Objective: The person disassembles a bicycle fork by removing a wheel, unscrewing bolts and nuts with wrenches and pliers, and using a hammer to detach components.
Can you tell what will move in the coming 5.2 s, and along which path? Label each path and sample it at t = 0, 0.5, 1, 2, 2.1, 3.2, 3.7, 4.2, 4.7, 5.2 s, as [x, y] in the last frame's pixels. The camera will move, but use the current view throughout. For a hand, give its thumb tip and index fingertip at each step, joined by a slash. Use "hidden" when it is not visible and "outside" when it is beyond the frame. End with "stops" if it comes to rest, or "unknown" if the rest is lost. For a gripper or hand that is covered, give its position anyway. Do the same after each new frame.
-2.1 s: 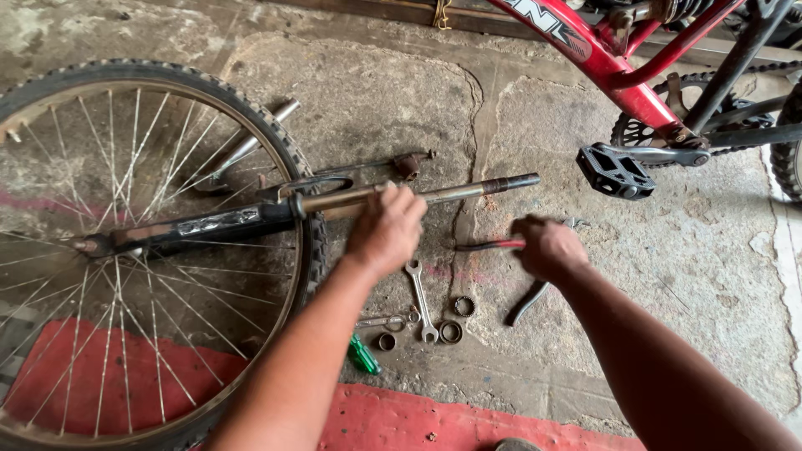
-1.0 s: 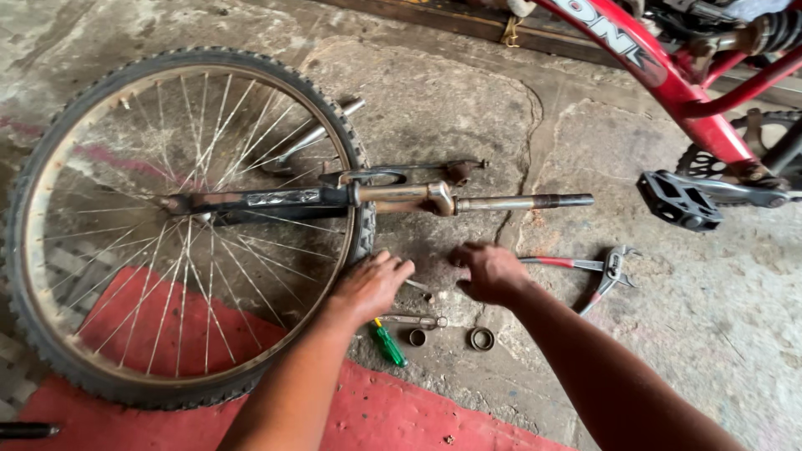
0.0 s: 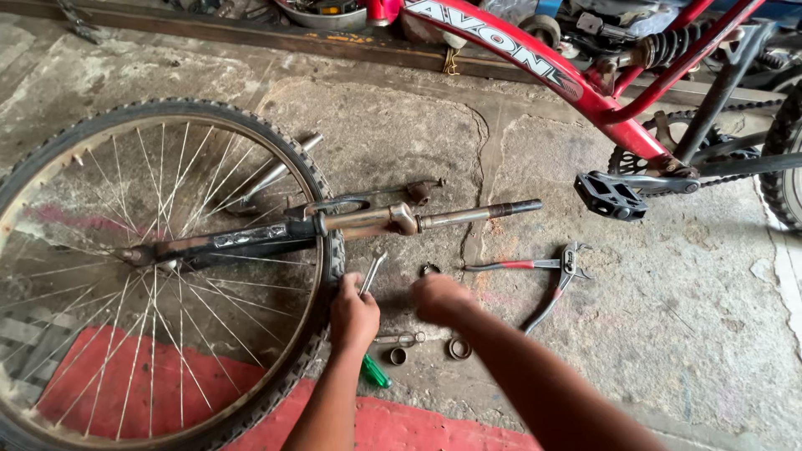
steel claw hammer: [269, 173] [269, 173] [269, 173] [269, 173] [269, 173] [269, 173] [269, 173] [269, 173] [269, 173] [282, 192]
wide metal headset cup: [460, 347] [460, 347] [476, 319] [487, 317] stops
small metal locknut ring: [397, 356] [397, 356] [397, 356] [391, 364] [394, 362] [448, 311] stops
left hand: [368, 291]/[360, 278] [418, 308]/[416, 299] [426, 303]/[423, 304] [358, 258]/[356, 260] [361, 261]/[360, 264] [378, 245]/[410, 247] [381, 237]/[385, 241] [367, 243]/[369, 257] [395, 275]/[372, 257] [402, 274]/[376, 259]
right hand: [425, 303]/[427, 306] [469, 308]/[466, 291] [474, 326]/[450, 298] [382, 370]/[377, 326] [387, 373]/[384, 326] [441, 236]/[430, 216] [396, 314]/[400, 302] [386, 268]/[391, 263] [330, 170]/[329, 155] [335, 175]/[331, 160]

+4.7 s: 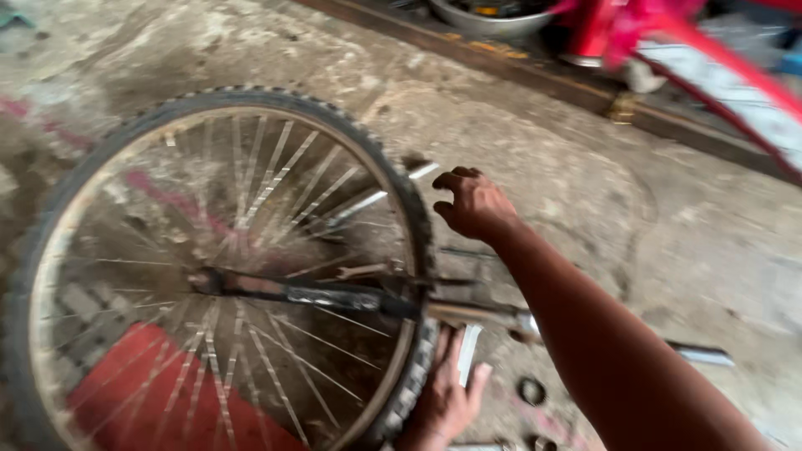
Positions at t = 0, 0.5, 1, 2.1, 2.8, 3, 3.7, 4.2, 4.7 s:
bicycle fork with front wheel: [313, 296] [313, 296] [313, 296] [326, 293] [327, 293] [325, 292] [336, 310] [336, 332] [336, 332]
steel claw hammer: [367, 202] [371, 206] [496, 168] [636, 348] [619, 339] [623, 323] [615, 343] [702, 289] outside
left hand: [482, 366]/[457, 327] [488, 361]/[456, 319] [483, 355]/[450, 309] [487, 304]/[519, 294] [488, 309]/[496, 298] [486, 311]/[498, 300] [486, 310]/[517, 299] [497, 324]/[484, 328] [488, 370]/[481, 371]
right hand: [437, 207]/[439, 186] [430, 195]/[431, 176] [516, 184]/[522, 175] [628, 363]/[615, 312] [616, 347]/[589, 309] [620, 329]/[600, 297] [616, 355]/[589, 316] [690, 313]/[717, 294] [739, 282]/[778, 275]

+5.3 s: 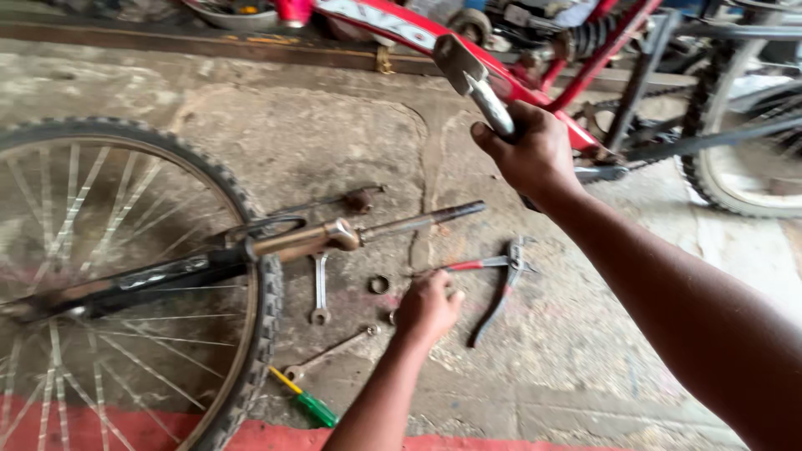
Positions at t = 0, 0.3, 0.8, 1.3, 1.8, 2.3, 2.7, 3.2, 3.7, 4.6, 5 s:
steel claw hammer: [494, 110] [465, 129] [426, 142] [443, 146] [399, 246] [394, 258] [395, 265] [394, 262] [397, 227] [380, 199] [382, 199]
silver open-ended spanner: [320, 288] [320, 288] [317, 275] [354, 258] [357, 266] [353, 266] [353, 262] [351, 266] [351, 251] [347, 242] [347, 243]
left hand: [461, 292]/[450, 285] [435, 304]/[424, 293] [312, 285]/[309, 286] [369, 268]/[362, 268] [366, 266]/[364, 273] [364, 273]/[366, 279] [367, 272]/[366, 283] [359, 280]/[369, 292] [361, 259]/[356, 269] [347, 258]/[353, 270] [348, 255]/[353, 272]
right hand: [483, 130]/[505, 135] [457, 158]/[487, 159] [423, 168]/[446, 165] [439, 169]/[465, 169] [404, 255]/[417, 255] [396, 264]/[397, 253] [397, 272]/[399, 264] [392, 271]/[391, 261] [397, 247]/[381, 214] [381, 205]/[374, 194] [374, 199]/[370, 179]

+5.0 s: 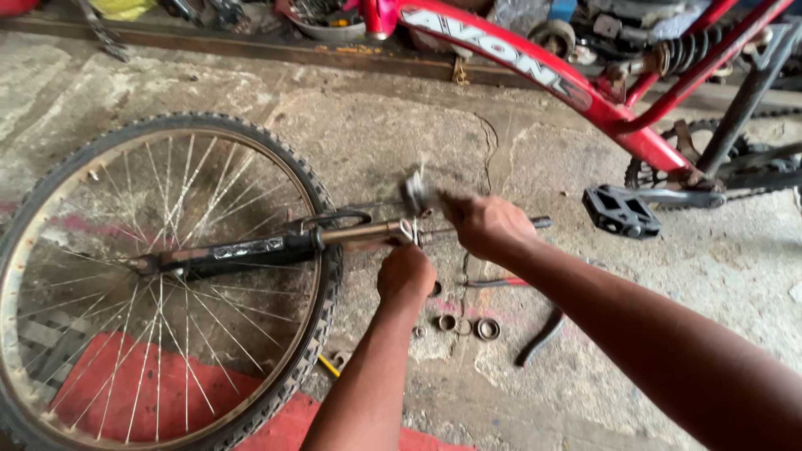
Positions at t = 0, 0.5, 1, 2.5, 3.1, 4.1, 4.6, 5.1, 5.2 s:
steel claw hammer: [451, 205] [461, 209] [456, 234] [459, 224] [455, 222] [463, 212] [458, 234] [459, 208] [460, 218]
silver open-ended spanner: [414, 244] [415, 261] [418, 263] [416, 247] [415, 247] [417, 257] stops
left hand: [412, 257]/[415, 273] [422, 288]/[416, 293] [425, 289]/[418, 295] [419, 267]/[416, 274] [415, 267]/[416, 276] [425, 273]/[416, 274] [424, 270]/[420, 278] [423, 281]/[419, 287] [424, 283]/[417, 286]
right hand: [443, 204]/[441, 186] [466, 212]/[459, 191] [462, 241]/[451, 219] [458, 218]/[442, 198] [455, 220]/[448, 209] [466, 215]/[462, 197] [454, 232]/[447, 217] [465, 216]/[457, 197] [465, 224]/[456, 201]

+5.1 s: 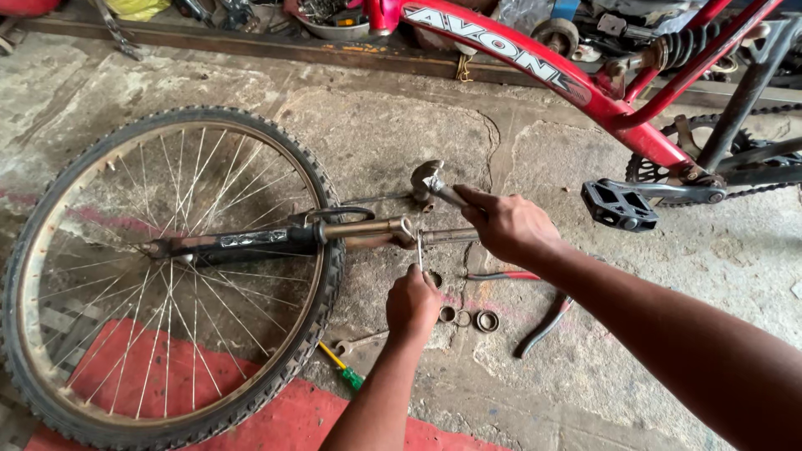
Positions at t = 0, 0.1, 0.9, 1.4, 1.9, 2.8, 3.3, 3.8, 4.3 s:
steel claw hammer: [461, 202] [462, 212] [472, 190] [459, 185] [447, 184] [461, 196] [471, 206] [457, 279] [457, 276]
silver open-ended spanner: [420, 256] [420, 257] [413, 242] [412, 225] [413, 222] [414, 232] [415, 267] [413, 273] [418, 268]
left hand: [426, 275]/[422, 281] [427, 276]/[420, 279] [408, 257]/[399, 237] [402, 235]/[399, 239] [401, 238]/[402, 239] [400, 247]/[400, 248] [419, 280]/[412, 273] [415, 284]/[411, 295] [418, 280]/[414, 279]
right hand: [467, 209]/[460, 191] [466, 216]/[458, 195] [473, 194]/[473, 195] [456, 189]/[449, 172] [443, 185]/[430, 185] [467, 201]/[448, 193] [477, 214]/[480, 215] [438, 279]/[412, 267] [442, 278]/[406, 266]

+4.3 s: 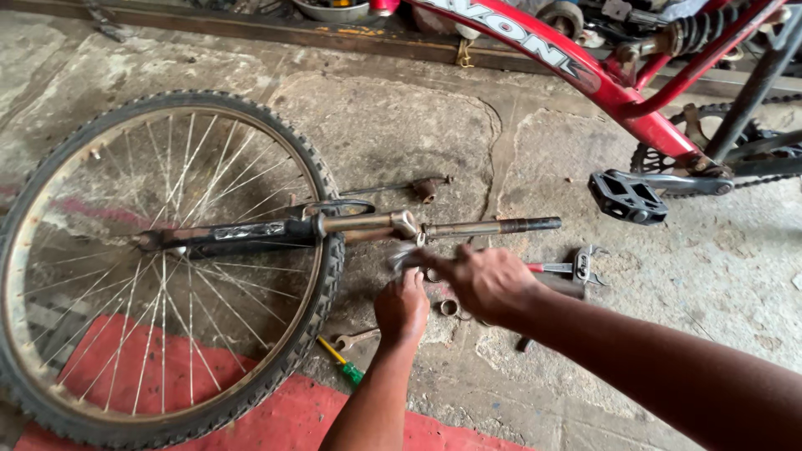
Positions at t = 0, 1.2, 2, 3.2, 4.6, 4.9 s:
bicycle fork with front wheel: [249, 233] [249, 233] [245, 241] [222, 225] [226, 216] [230, 216]
steel claw hammer: [461, 269] [475, 366] stops
silver open-ended spanner: [419, 261] [380, 300] [374, 304] stops
metal crown race ring: [425, 233] [425, 233] [446, 233] [533, 202] [582, 181] [480, 217]
left hand: [420, 273]/[416, 272] [374, 311]/[365, 313] [340, 230]/[339, 223] [314, 205]/[317, 204] [317, 197]/[321, 199] [323, 199]/[327, 198]
right hand: [448, 272]/[409, 260] [438, 317]/[436, 306] [448, 252]/[446, 228] [533, 218]/[531, 195] [583, 201]/[582, 170] [497, 236]/[484, 216]

